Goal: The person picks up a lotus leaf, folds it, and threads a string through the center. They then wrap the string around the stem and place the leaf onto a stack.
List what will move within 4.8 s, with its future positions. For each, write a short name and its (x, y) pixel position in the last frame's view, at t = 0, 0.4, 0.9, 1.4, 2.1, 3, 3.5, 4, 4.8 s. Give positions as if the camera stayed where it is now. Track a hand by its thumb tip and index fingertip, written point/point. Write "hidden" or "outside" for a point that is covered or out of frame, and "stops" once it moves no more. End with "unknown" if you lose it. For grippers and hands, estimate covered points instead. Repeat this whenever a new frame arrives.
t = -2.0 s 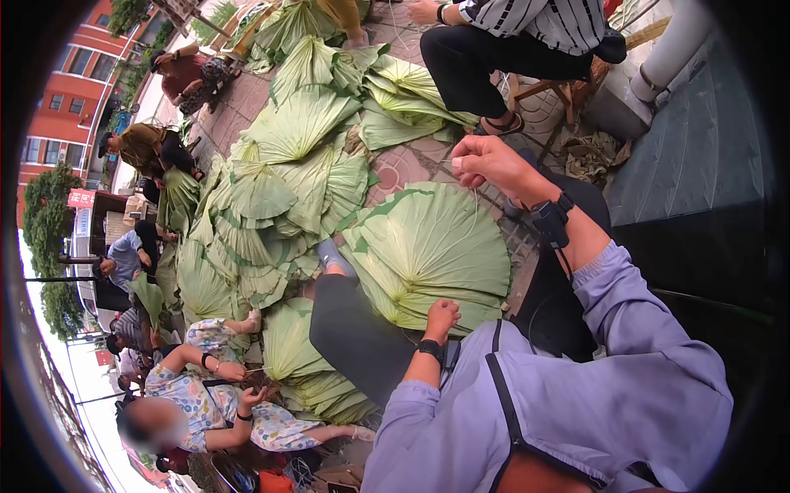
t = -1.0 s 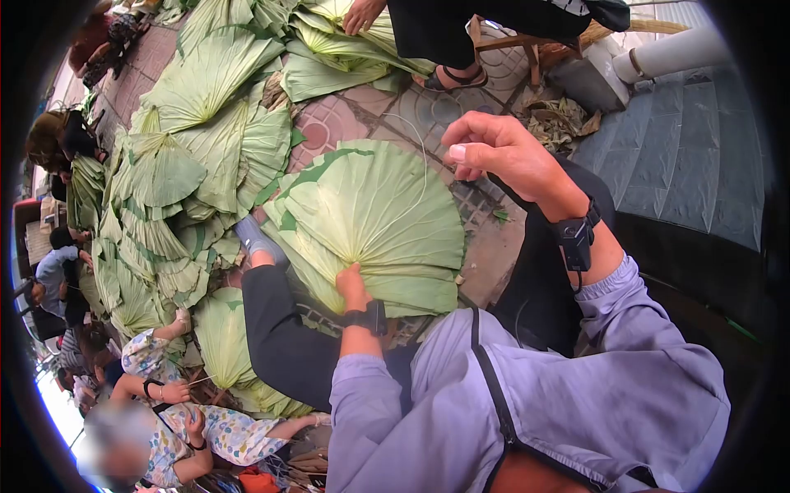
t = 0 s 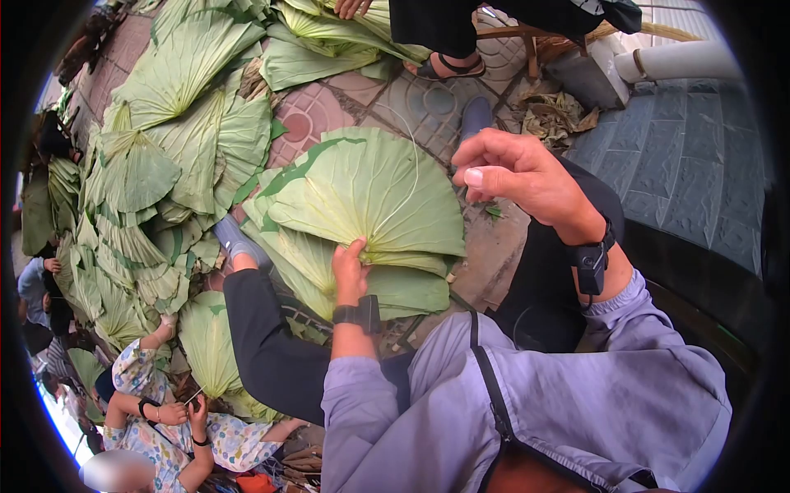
large green lotus leaf: (370, 197) (378, 233) (396, 361) (439, 349) (440, 266) (487, 71) (463, 73) (374, 413) outside
thin white string: (416, 163) (415, 179) (401, 165) (469, 172) (400, 230) hidden hidden hidden hidden
left hand: (360, 238)/(357, 240) (373, 232)/(366, 231) (400, 253)/(383, 238) (407, 253)/(393, 238) (387, 277)/(391, 281) (370, 301)/(371, 299) (437, 273)/(403, 242) (387, 294)/(392, 280) (373, 438)/(352, 396)
right hand: (471, 176)/(461, 168) (455, 228)/(447, 201) (437, 289)/(423, 234) (438, 242)/(435, 218) (467, 197)/(447, 169) (544, 107)/(540, 76) (526, 167)/(530, 131) (440, 314)/(417, 304) (450, 314)/(437, 269)

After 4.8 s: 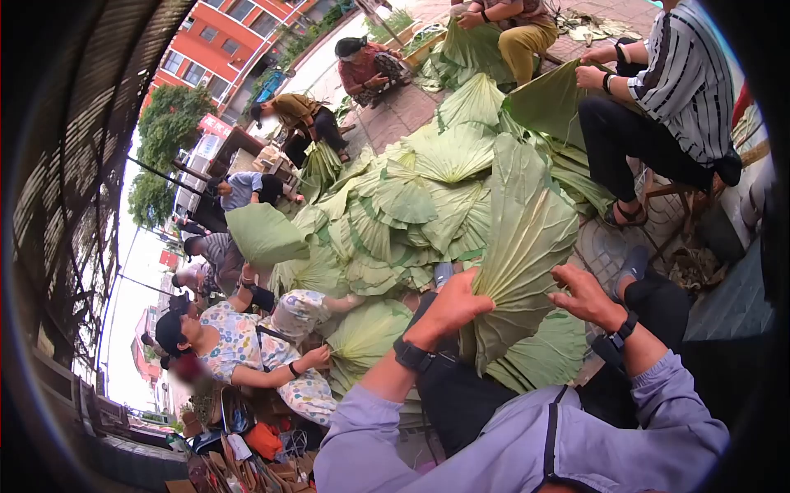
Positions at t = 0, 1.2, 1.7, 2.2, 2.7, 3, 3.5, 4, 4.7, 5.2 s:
large green lotus leaf: (523, 246) (433, 199) (425, 208) (559, 316) (427, 127) (420, 140) stops
left hand: (493, 302)/(499, 281) (410, 230)/(420, 201) (405, 220)/(410, 202) (520, 299)/(538, 285) (407, 201)/(411, 201) (473, 268)/(476, 268) (525, 353)/(522, 344) (522, 348)/(519, 340) (514, 352)/(511, 346) (517, 354)/(513, 347)
right hand: (554, 299)/(556, 274) (617, 307)/(613, 290) (634, 408)/(633, 394) (618, 354)/(617, 343) (622, 343)/(622, 333) (609, 347)/(609, 337) (557, 345)/(559, 339) (552, 347)/(554, 347) (546, 363)/(549, 362) (543, 366)/(547, 365)

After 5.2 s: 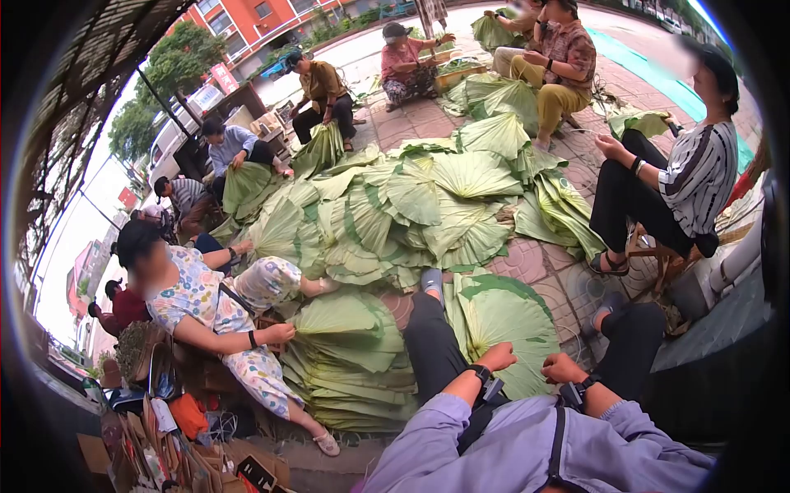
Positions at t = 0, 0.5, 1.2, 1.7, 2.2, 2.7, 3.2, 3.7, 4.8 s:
large green lotus leaf: (509, 328) (509, 328) (509, 328) (509, 328) (509, 328) (516, 328) (528, 324) (535, 302) (537, 301)
thin white string: hidden hidden hidden hidden hidden hidden (564, 308) (557, 307) (532, 318)
left hand: (515, 359)/(510, 354) (516, 358)/(510, 352) (507, 341)/(500, 336) (489, 331)/(486, 331) (477, 347)/(474, 350) (483, 340)/(480, 346) (513, 338)/(507, 339) (538, 315)/(537, 313) (502, 326)/(499, 321)
right hand: (543, 371)/(544, 371) (539, 373)/(540, 372) (551, 341)/(549, 341) (583, 286)/(585, 283) (579, 282)/(583, 279) (575, 288)/(579, 284) (574, 292)/(577, 287) (568, 301)/(572, 296) (567, 303)/(566, 298)

